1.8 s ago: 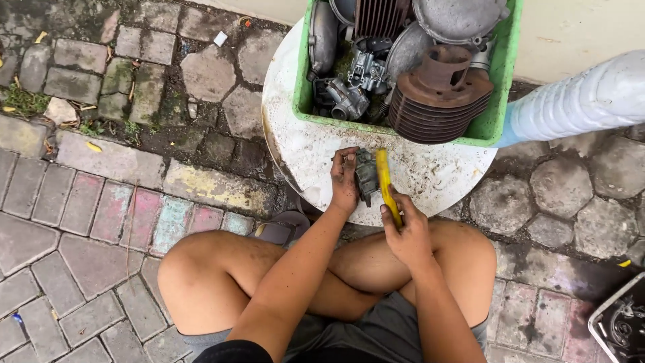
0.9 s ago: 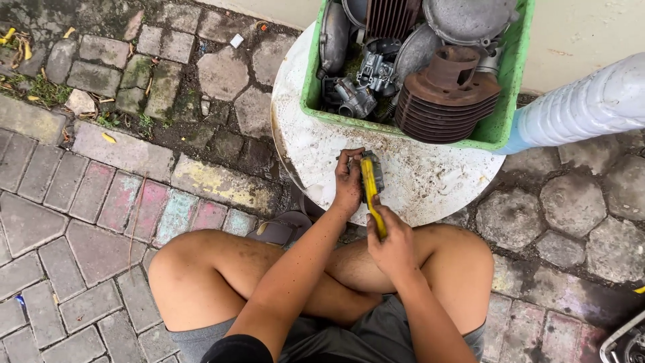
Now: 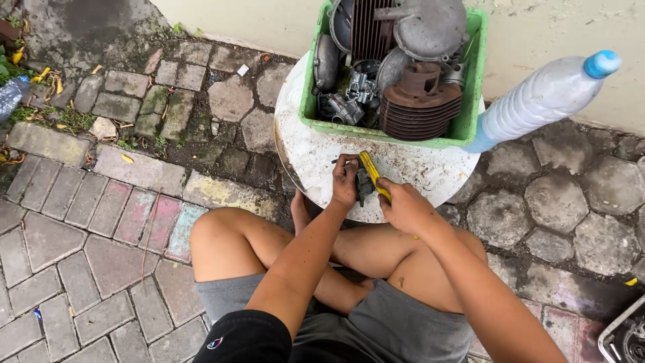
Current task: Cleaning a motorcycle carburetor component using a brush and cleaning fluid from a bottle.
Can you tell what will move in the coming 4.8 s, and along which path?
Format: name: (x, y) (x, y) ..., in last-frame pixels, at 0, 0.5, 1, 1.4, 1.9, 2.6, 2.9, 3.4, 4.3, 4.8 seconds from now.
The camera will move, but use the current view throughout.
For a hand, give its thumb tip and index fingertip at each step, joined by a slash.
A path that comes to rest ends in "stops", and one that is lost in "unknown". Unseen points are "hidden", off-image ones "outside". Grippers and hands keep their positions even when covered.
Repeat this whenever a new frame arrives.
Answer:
small grey metal carburetor body: (364, 182) (362, 176) (358, 171) (353, 175) (350, 176) (349, 174) (362, 180) (375, 180) (370, 178) (367, 171)
yellow-handled brush: (375, 176) (363, 168) (387, 177) (396, 178) (395, 176) (379, 173) (369, 186) (391, 181) (388, 181) (392, 173)
left hand: (355, 161)/(360, 160) (353, 156)/(361, 158) (357, 152)/(362, 163) (353, 156)/(359, 163) (352, 160)/(358, 163) (350, 159)/(355, 162) (360, 160)/(366, 159) (369, 160)/(370, 154) (374, 161)/(372, 164) (372, 155)/(374, 158)
right hand: (381, 204)/(378, 187) (372, 186)/(369, 178) (401, 192)/(397, 185) (411, 194)/(400, 184) (411, 189)/(401, 176) (388, 194)/(386, 176) (366, 206)/(369, 185) (387, 199)/(388, 193) (388, 199)/(384, 196) (394, 191)/(394, 186)

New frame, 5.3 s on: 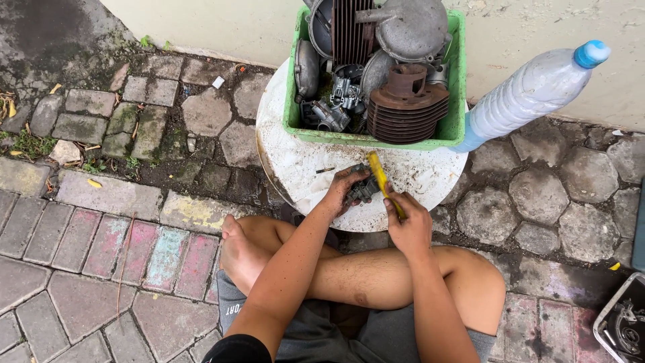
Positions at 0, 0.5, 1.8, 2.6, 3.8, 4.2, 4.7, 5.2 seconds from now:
small grey metal carburetor body: (364, 187) (363, 189) (352, 171) (368, 167) (356, 166) stops
yellow-handled brush: (384, 185) (379, 190) (347, 212) (373, 194) (361, 185) (361, 185) (359, 186) (358, 193)
left hand: (370, 172)/(372, 173) (364, 173)/(369, 178) (340, 159)/(340, 156) (364, 170)/(350, 150) (256, 248)/(256, 237) (253, 271)/(254, 262) (227, 303)/(227, 291) (173, 280)/(171, 271)
right hand: (387, 202)/(384, 200) (383, 209)/(381, 206) (353, 220)/(351, 214) (371, 201)/(381, 188) (374, 192)/(380, 192) (375, 194)/(381, 192) (372, 197)/(379, 190) (376, 201)/(377, 191)

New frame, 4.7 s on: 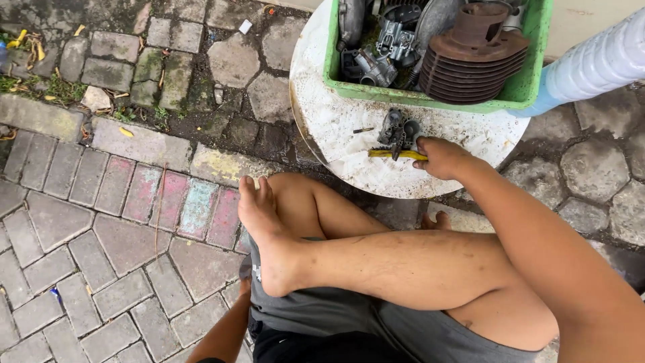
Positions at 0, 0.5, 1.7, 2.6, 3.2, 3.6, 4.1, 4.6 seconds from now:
small grey metal carburetor body: (397, 131) (397, 131) (404, 159) (381, 142) (345, 128) (325, 127) (340, 128) (360, 132)
yellow-handled brush: (400, 154) (400, 162) (432, 166) (422, 198) (365, 167) (337, 136) (352, 171) (340, 149)
left hand: (257, 260)/(257, 249) (209, 237)/(207, 229) (405, 141)/(407, 147) (365, 132)/(374, 131) (312, 128)/(327, 120) (290, 134)/(315, 124) (301, 131)/(330, 124) (312, 134)/(339, 122)
right hand: (415, 167)/(422, 159) (422, 172)/(422, 162) (431, 190)/(428, 178) (439, 210)/(436, 198) (362, 174)/(363, 175) (343, 138)/(353, 139) (345, 185)/(348, 169) (327, 172)/(330, 161)

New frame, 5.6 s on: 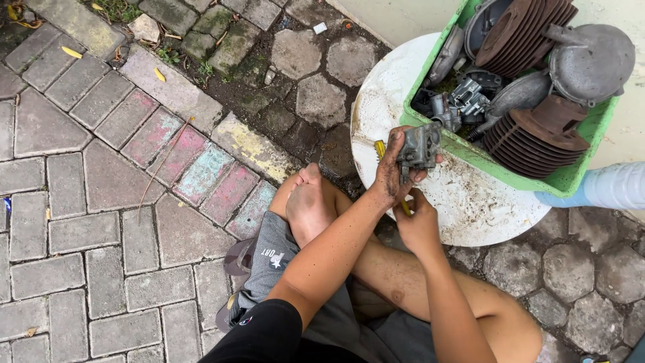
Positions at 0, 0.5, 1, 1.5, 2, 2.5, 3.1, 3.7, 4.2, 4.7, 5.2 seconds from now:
small grey metal carburetor body: (419, 147) (430, 185) (457, 191) (461, 187) (463, 194) (455, 194) (452, 197) stops
yellow-handled brush: (393, 178) (453, 202) (486, 208) (473, 195) (472, 209) stops
large plastic bottle with blue cap: (607, 189) (607, 189) (607, 189) (607, 189) (616, 168) (605, 201) (535, 240) (549, 230) (564, 234) (562, 235) (568, 236)
left hand: (403, 132)/(415, 128) (430, 164)/(428, 168) (458, 166)/(463, 177) (457, 169)/(462, 173) (463, 180)/(462, 179) (452, 178)/(454, 180) (455, 186)/(449, 184) (458, 186)/(455, 186) (457, 187)/(453, 186) (456, 192)/(453, 186) (456, 199)/(454, 187)
right hand: (393, 201)/(400, 190) (464, 230)/(467, 218) (507, 233)/(506, 220) (488, 217)/(488, 207) (584, 189)/outside (579, 224)/outside (565, 282)/(598, 242) (580, 270)/(609, 226) (596, 271)/(625, 229) (598, 272)/(617, 227) (603, 275)/(619, 226)

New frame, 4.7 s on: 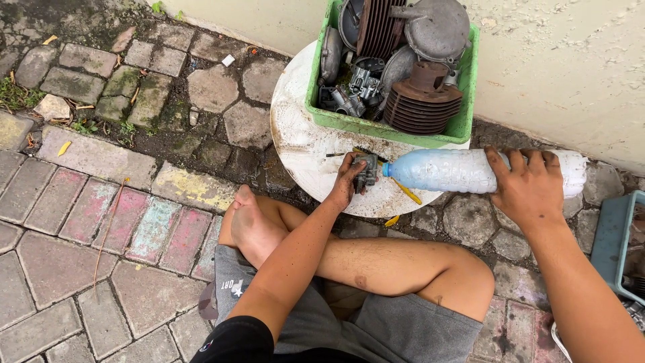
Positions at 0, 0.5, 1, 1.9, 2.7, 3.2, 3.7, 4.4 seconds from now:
large plastic bottle with blue cap: (484, 171) (486, 170) (500, 165) (496, 152) (499, 147) (506, 148) (509, 148) (497, 162)
left hand: (365, 163)/(364, 158) (367, 169)/(365, 159) (376, 182)/(364, 150) (379, 195)/(368, 160) (379, 192)/(368, 159) (379, 194)/(369, 162) (379, 193)/(369, 162) (381, 188)/(367, 156)
right hand: (496, 190)/(490, 147) (500, 191)/(490, 146) (515, 184)/(503, 139) (516, 153)/(490, 126) (516, 142)/(487, 119) (527, 148)/(494, 120) (529, 148)/(495, 120) (513, 159)/(487, 137)

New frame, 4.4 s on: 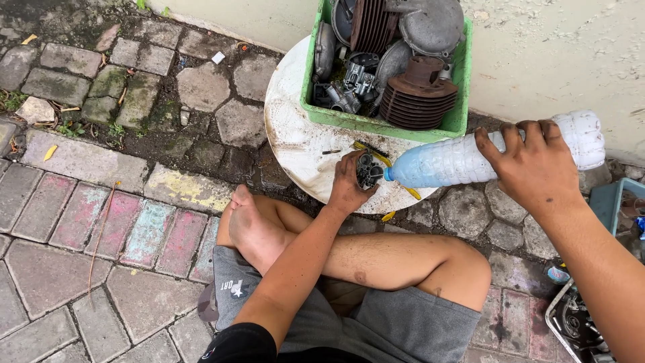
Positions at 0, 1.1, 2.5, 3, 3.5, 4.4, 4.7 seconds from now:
small grey metal carburetor body: (369, 170) (368, 171) (369, 173) (369, 172) (378, 169) (355, 160) (351, 159)
large plastic bottle with blue cap: (494, 155) (500, 150) (505, 151) (479, 188) (555, 135) (503, 140) (503, 140)
left hand: (378, 184)/(363, 152) (377, 186)/(363, 153) (379, 188)/(365, 154) (378, 186)/(365, 153) (387, 185)/(375, 149) (372, 171)/(347, 142) (368, 173)/(347, 139)
right hand: (509, 152)/(483, 130) (514, 145)/(486, 125) (520, 148)/(491, 124) (482, 207)/(497, 168) (483, 138)/(540, 146) (394, 183)/(409, 165) (418, 186)/(422, 177)

